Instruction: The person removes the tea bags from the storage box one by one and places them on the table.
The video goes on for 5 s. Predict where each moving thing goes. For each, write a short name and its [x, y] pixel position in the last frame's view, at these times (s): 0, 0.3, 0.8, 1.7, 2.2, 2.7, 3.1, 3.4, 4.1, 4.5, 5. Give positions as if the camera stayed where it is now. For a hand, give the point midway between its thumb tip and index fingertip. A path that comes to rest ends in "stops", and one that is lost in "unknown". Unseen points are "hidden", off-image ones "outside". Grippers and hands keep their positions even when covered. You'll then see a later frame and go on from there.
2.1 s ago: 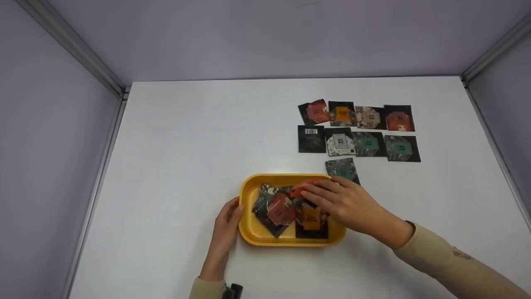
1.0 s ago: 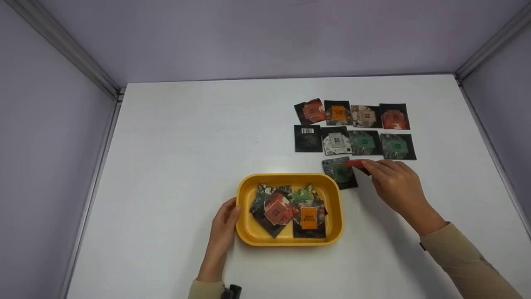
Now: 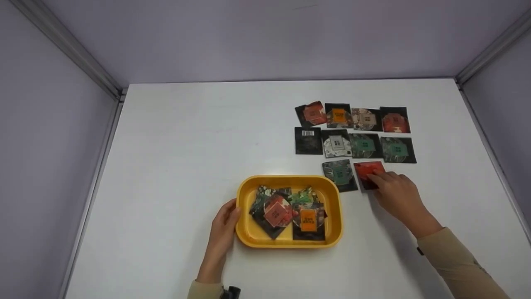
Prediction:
black tea bag with pinkish-red label: [275, 215] [275, 215] [275, 215] [275, 215] [275, 215] [275, 215] [273, 215] [273, 216] [268, 217] [277, 224] [298, 210]
right hand: [371, 181] [370, 183] [368, 183] [332, 187] [301, 205] [275, 216] [267, 218] [269, 217] [267, 221] [276, 224] [295, 214]

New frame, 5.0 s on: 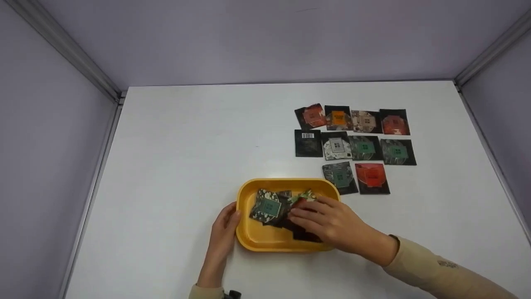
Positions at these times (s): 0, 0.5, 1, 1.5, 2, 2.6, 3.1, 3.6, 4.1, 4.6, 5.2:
black tea bag with pinkish-red label: [299, 213] [329, 196] [365, 187] [393, 180] [403, 175] stops
right hand: [296, 217] [331, 196] [367, 188] [398, 183] [411, 177] [402, 182] [401, 186] [381, 188] [357, 189] [324, 194] [287, 206]

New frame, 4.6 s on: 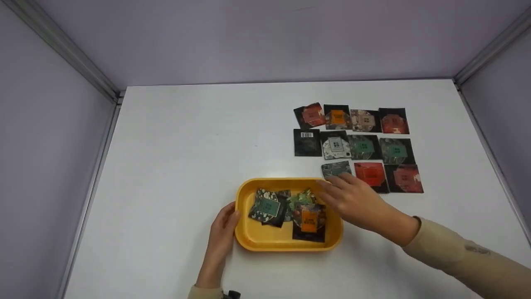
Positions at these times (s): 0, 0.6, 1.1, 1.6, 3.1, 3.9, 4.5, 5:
floral tea bag with teal label: [265, 206] [265, 206] [263, 206] [263, 206] [278, 201] [335, 198] [353, 201] [356, 207]
right hand: [323, 194] [286, 206] [265, 208] [263, 211] [274, 214] [342, 203] [354, 205] [347, 214]

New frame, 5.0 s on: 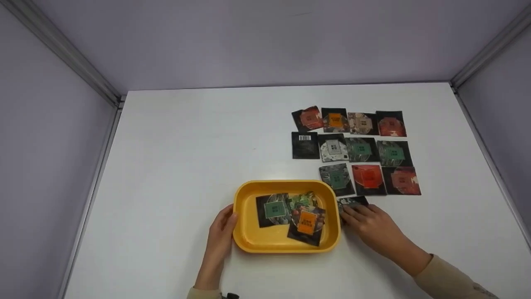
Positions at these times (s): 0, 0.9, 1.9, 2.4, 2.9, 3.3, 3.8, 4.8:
black tea bag with orange label: [306, 225] [306, 225] [305, 229] [302, 231] [306, 232] [326, 226] [367, 209] [381, 210]
right hand: [345, 216] [346, 202] [303, 230] [299, 233] [301, 229] [328, 224] [366, 206] [377, 212]

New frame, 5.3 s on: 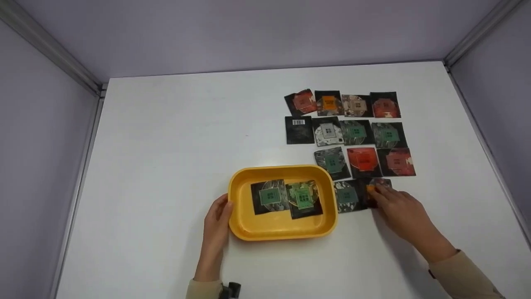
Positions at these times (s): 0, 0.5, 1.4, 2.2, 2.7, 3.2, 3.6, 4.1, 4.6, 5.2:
black tea bag with dark green label: [269, 196] [269, 196] [269, 196] [266, 197] [265, 197] [268, 207] [292, 211] [350, 196] [385, 185] [404, 190]
right hand: [371, 198] [339, 200] [274, 208] [260, 198] [263, 201] [269, 207] [295, 212] [353, 199] [391, 189] [400, 196]

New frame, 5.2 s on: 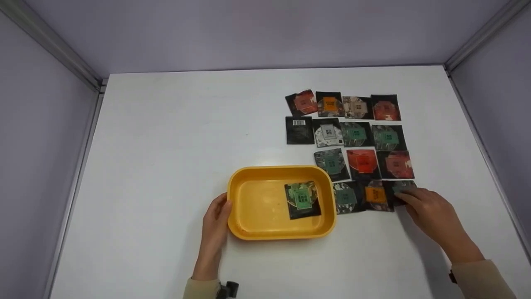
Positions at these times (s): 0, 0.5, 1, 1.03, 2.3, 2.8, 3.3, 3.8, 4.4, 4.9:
tea bag with light green label: [303, 200] [303, 200] [303, 200] [303, 200] [303, 200] [305, 200] [304, 198] [307, 193] [306, 189] [303, 185]
right hand: [399, 199] [399, 203] [384, 197] [381, 197] [308, 204] [292, 199] [296, 198] [291, 205] [288, 202] [286, 195]

